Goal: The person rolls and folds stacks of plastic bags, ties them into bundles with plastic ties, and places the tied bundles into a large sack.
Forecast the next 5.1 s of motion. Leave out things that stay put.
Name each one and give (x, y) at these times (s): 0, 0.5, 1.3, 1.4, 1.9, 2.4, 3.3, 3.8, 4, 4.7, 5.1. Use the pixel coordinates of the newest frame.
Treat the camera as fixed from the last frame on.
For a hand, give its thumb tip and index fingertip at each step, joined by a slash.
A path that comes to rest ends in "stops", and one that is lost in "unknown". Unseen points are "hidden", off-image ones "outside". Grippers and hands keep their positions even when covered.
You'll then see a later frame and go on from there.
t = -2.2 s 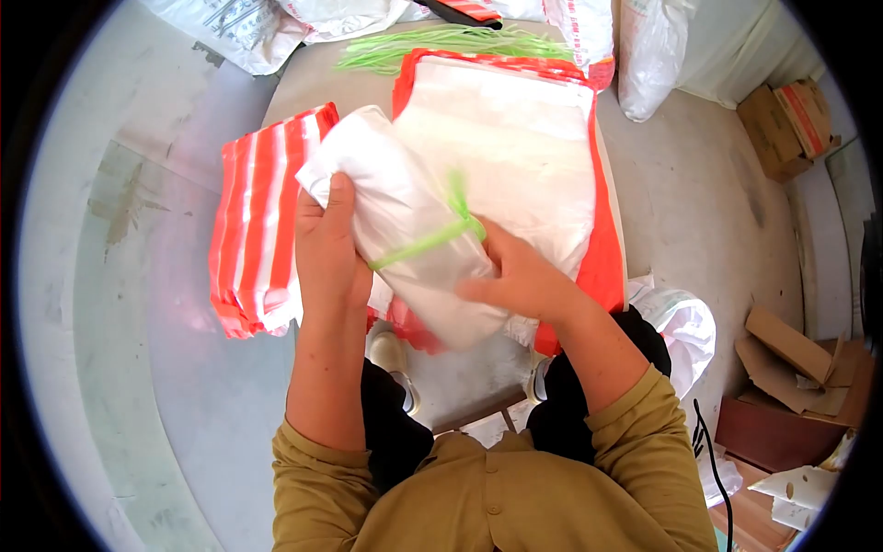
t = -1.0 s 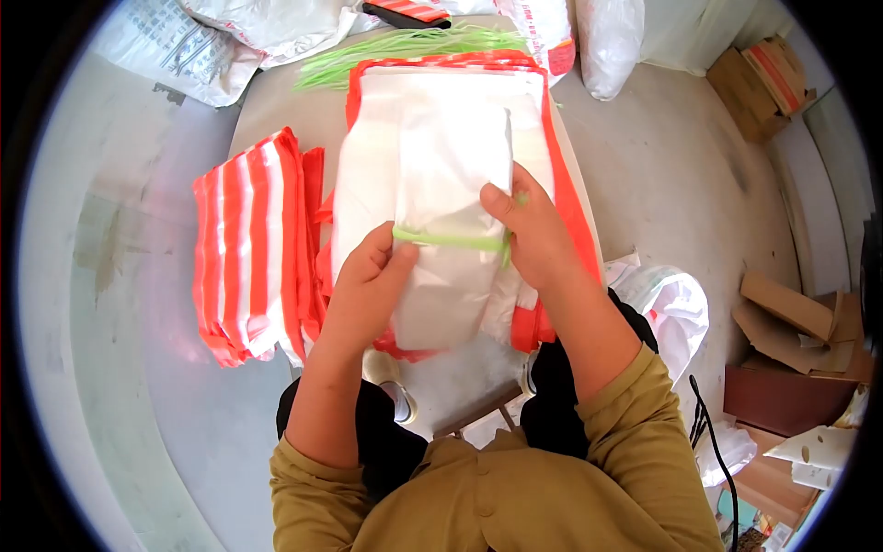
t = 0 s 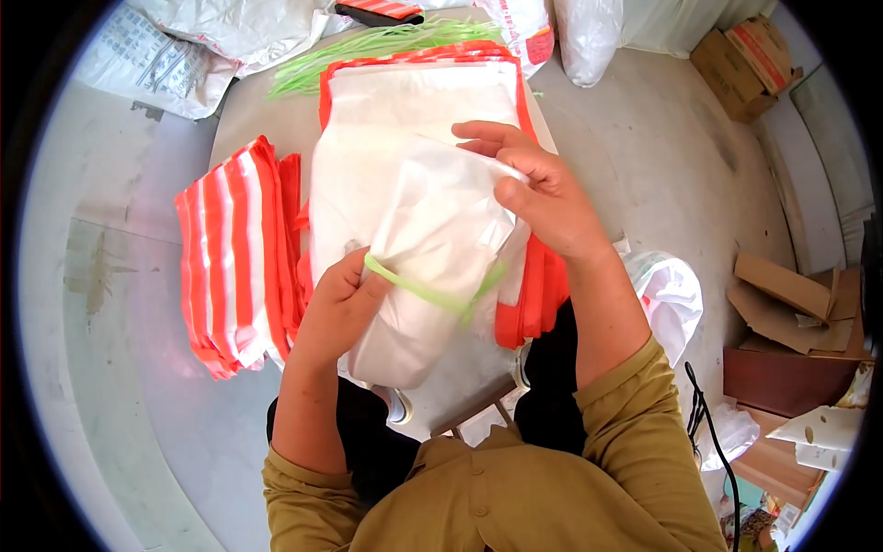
white plastic bag bundle with green tie: (436, 268) (428, 269) (433, 279) (443, 285) (451, 278) (416, 218) (648, 332) (623, 321) (607, 319) (634, 324) (638, 323)
left hand: (388, 271)/(402, 256) (387, 265)/(403, 259) (399, 286)/(408, 277) (409, 295)/(415, 283) (403, 319)/(413, 288) (398, 254)/(399, 230) (440, 314)/(445, 295) (307, 338)/(328, 320) (302, 330)/(324, 312) (300, 336)/(330, 317) (301, 334)/(336, 316)
right hand: (497, 174)/(467, 169) (490, 162)/(501, 185) (472, 207)/(471, 140) (468, 218)/(461, 173) (512, 157)/(499, 142) (437, 198)/(436, 172) (647, 338)/(646, 329) (619, 333)/(627, 334) (596, 344)/(619, 338) (602, 329)/(616, 320) (596, 328)/(601, 321)

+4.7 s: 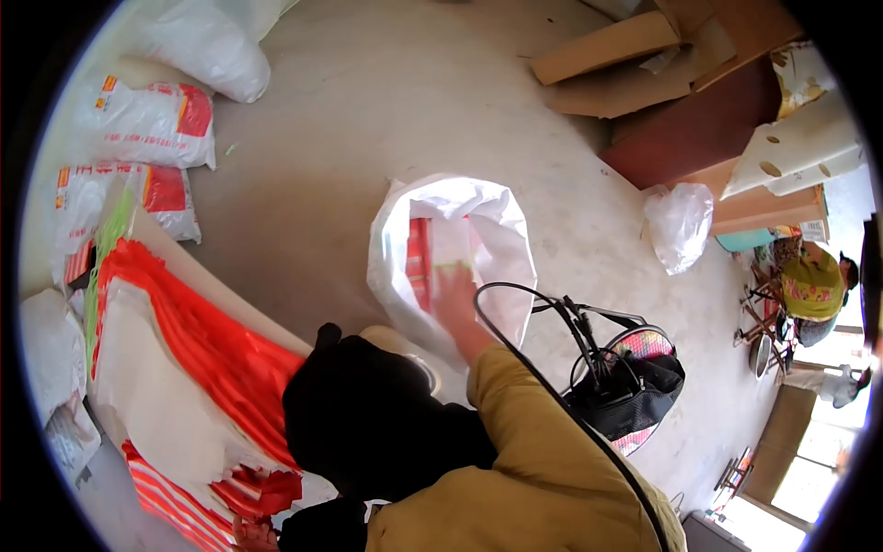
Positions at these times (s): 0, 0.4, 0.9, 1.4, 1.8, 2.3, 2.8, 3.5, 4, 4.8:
left hand: (231, 548)/(238, 514) (229, 547)/(238, 513) outside/(230, 530) outside/(222, 544) outside/(222, 548) outside outside (226, 532)/(203, 513) (193, 472)/(167, 458) (196, 476)/(166, 464)
right hand: (437, 290)/(443, 268) (431, 295)/(431, 281) (438, 302)/(432, 274) (435, 302)/(431, 288) (432, 277)/(432, 265) (202, 378)/(177, 356) (190, 423)/(161, 404) (168, 412)/(149, 387) (160, 412)/(148, 393) (193, 463)/(166, 455)

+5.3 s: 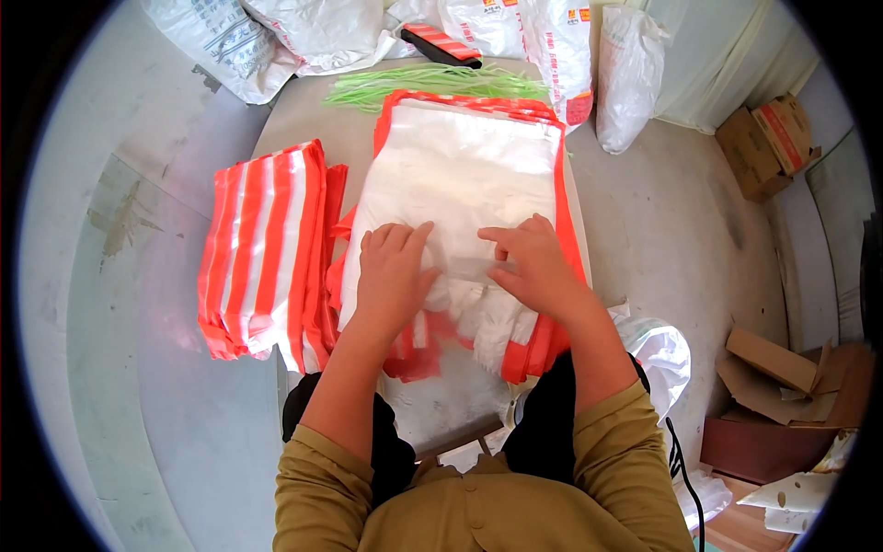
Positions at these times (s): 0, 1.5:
left hand: (430, 271)/(428, 226) (404, 281)/(410, 243)
right hand: (496, 273)/(485, 243) (486, 257)/(489, 258)

